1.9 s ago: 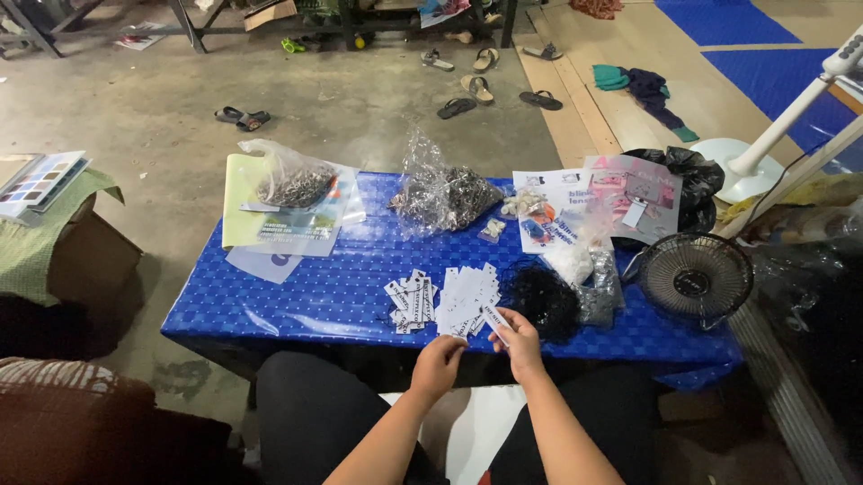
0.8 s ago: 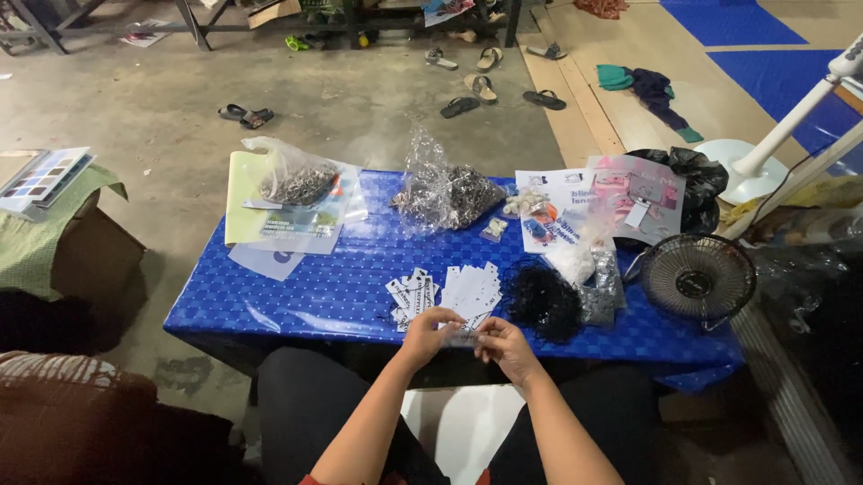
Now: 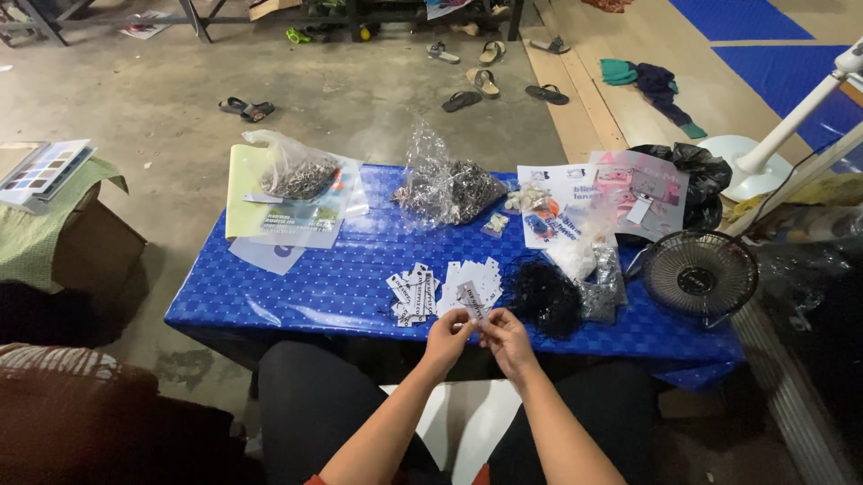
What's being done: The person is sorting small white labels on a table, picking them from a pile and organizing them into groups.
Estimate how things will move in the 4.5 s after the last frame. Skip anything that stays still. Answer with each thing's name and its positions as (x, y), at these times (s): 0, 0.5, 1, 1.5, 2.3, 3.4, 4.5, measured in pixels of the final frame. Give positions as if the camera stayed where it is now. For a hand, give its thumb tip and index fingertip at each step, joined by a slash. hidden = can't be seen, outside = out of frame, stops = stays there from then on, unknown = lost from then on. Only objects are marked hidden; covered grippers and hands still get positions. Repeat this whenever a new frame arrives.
white printed label: (471, 302) (466, 310) (477, 322) (481, 331) (477, 327) (478, 329) (454, 315)
left hand: (476, 321)/(475, 313) (467, 321)/(467, 317) (474, 334)/(475, 328) (476, 333)/(475, 333) (462, 326)/(464, 327) (465, 328)/(467, 326) (442, 319)/(445, 321)
right hand: (478, 322)/(487, 318) (477, 319)/(474, 317) (488, 309)/(487, 311) (478, 317)/(479, 318) (475, 326)/(475, 323) (483, 329)/(479, 320) (466, 336)/(463, 340)

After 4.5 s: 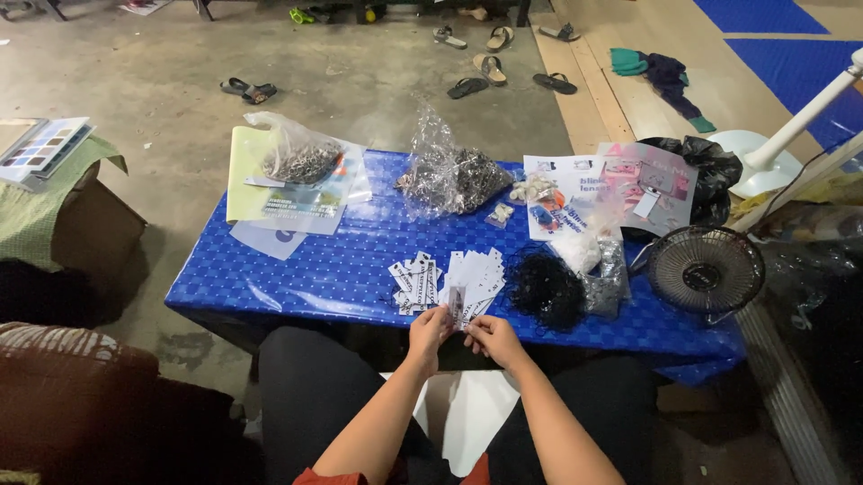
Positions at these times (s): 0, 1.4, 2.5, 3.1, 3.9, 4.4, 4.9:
white printed label: (456, 306) (445, 300) (393, 265) (419, 268) hidden hidden hidden
left hand: (444, 310)/(447, 312) (450, 311)/(447, 304) (398, 279)/(389, 265) (436, 297)/(440, 286) (460, 308)/(465, 293) (468, 313)/(476, 305) (487, 297)/(493, 292)
right hand: (467, 328)/(464, 331) (500, 305)/(494, 308) (479, 318)/(476, 321) (486, 316)/(482, 318) (489, 319)/(484, 318) (533, 301)/(543, 284) (544, 268)/(544, 264)

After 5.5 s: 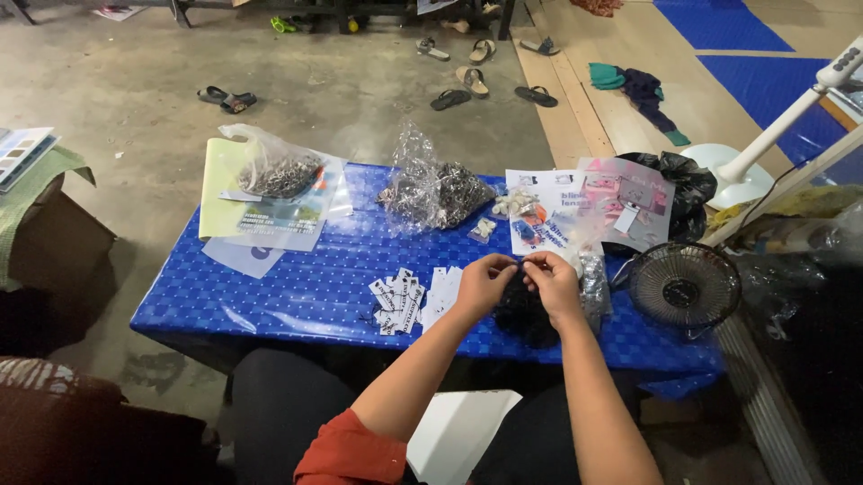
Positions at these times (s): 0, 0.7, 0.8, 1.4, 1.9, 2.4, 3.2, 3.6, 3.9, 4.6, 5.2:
left hand: (515, 269)/(514, 264) (504, 277)/(506, 272) (494, 283)/(496, 278) (456, 312)/(459, 312) (451, 348)/(453, 350) (447, 346)/(449, 345) (464, 361)/(470, 353) (461, 360)/(467, 348) (461, 361)/(466, 345) (450, 334)/(463, 328) (456, 323)/(462, 309)
right hand: (525, 264)/(524, 260) (503, 285)/(500, 263) (504, 282)/(500, 276) (523, 304)/(519, 304) (520, 320)/(513, 314) (535, 310)/(535, 292) (466, 360)/(459, 351) (470, 358)/(468, 353) (467, 357)/(467, 363) (474, 346)/(472, 350) (474, 348)/(471, 357)

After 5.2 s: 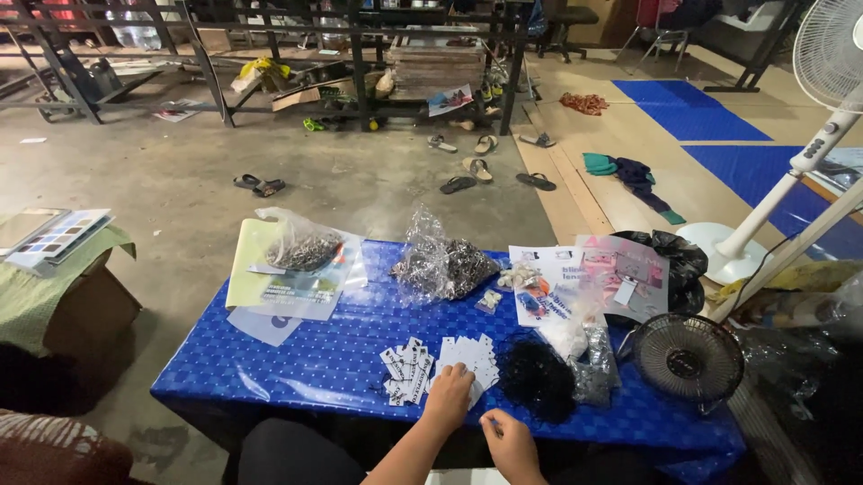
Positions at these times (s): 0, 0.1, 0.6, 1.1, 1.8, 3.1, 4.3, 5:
white printed label: hidden hidden hidden hidden (460, 377) (464, 399) (461, 423) (460, 407)
left hand: (466, 393)/(471, 379) (462, 390)/(470, 378) (446, 383)/(458, 384) (451, 381)/(461, 374) (456, 392)/(452, 368) (464, 383)/(468, 367) (465, 409)/(469, 403) (458, 409)/(463, 399)
right hand: (483, 418)/(480, 428) (483, 418)/(480, 428) (480, 420)/(477, 432) (479, 421)/(478, 436) (487, 408)/(484, 412) (489, 375)/(485, 374) (469, 402)/(478, 416) (464, 401)/(462, 407)

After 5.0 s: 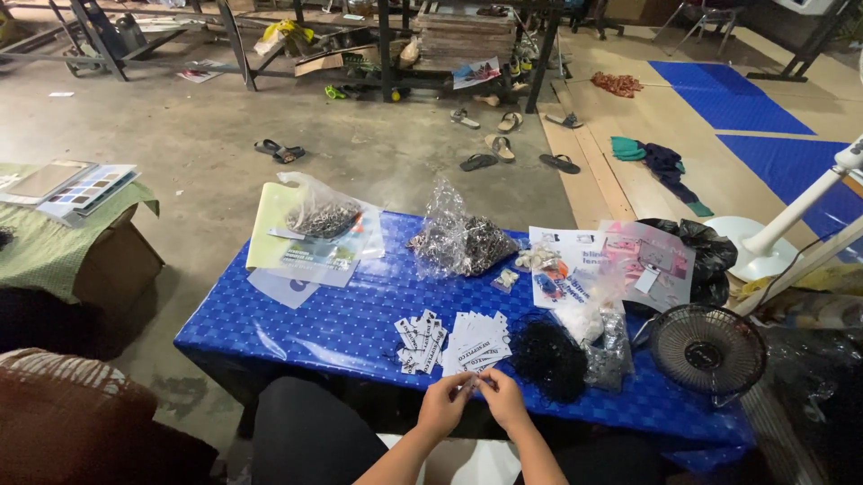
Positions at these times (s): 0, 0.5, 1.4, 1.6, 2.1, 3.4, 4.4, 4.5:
white printed label: (472, 384) (467, 383) (444, 380) (440, 377) (437, 375) (439, 377) (472, 395) (474, 394)
left hand: (471, 386)/(476, 376) (464, 385)/(472, 380) (463, 370)/(464, 376) (458, 366)/(459, 376) (454, 363)/(456, 373) (460, 368)/(460, 371) (459, 374)/(466, 375) (460, 377)/(466, 373)
right hand: (476, 379)/(474, 384) (473, 377)/(476, 378) (489, 371)/(491, 370) (498, 367)/(498, 369) (509, 365)/(510, 366) (494, 372)/(491, 367) (468, 378)/(463, 383) (470, 379)/(465, 381)

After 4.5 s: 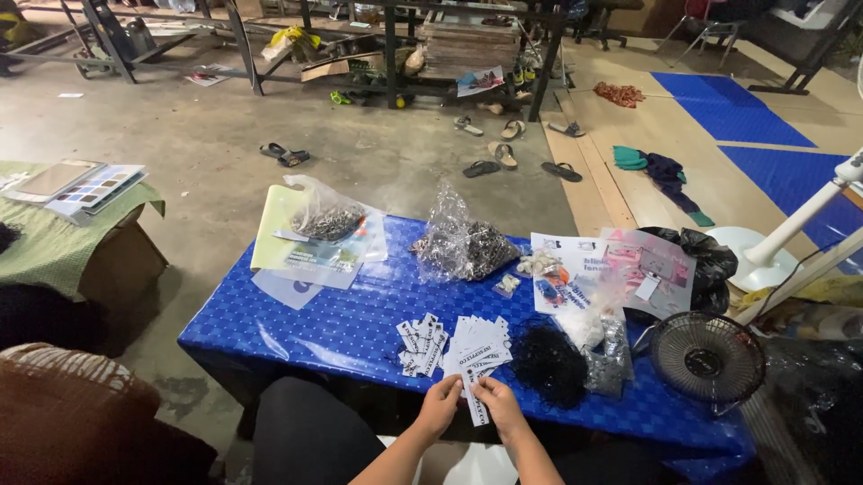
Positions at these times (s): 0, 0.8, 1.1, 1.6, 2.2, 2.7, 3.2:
white printed label: (475, 399) (486, 393) (508, 382) (522, 376) (487, 384) (467, 398) (480, 370)
left hand: (461, 381)/(467, 378) (466, 386)/(467, 391) (474, 399)/(474, 399) (480, 418)/(484, 420) (480, 398)/(483, 394) (461, 374)/(464, 369) (471, 385)/(472, 387)
right hand: (471, 383)/(466, 385) (483, 375)/(481, 381) (506, 374)/(506, 370) (521, 373)/(521, 362) (491, 384)/(488, 377) (476, 399)/(479, 392) (486, 378)/(496, 384)

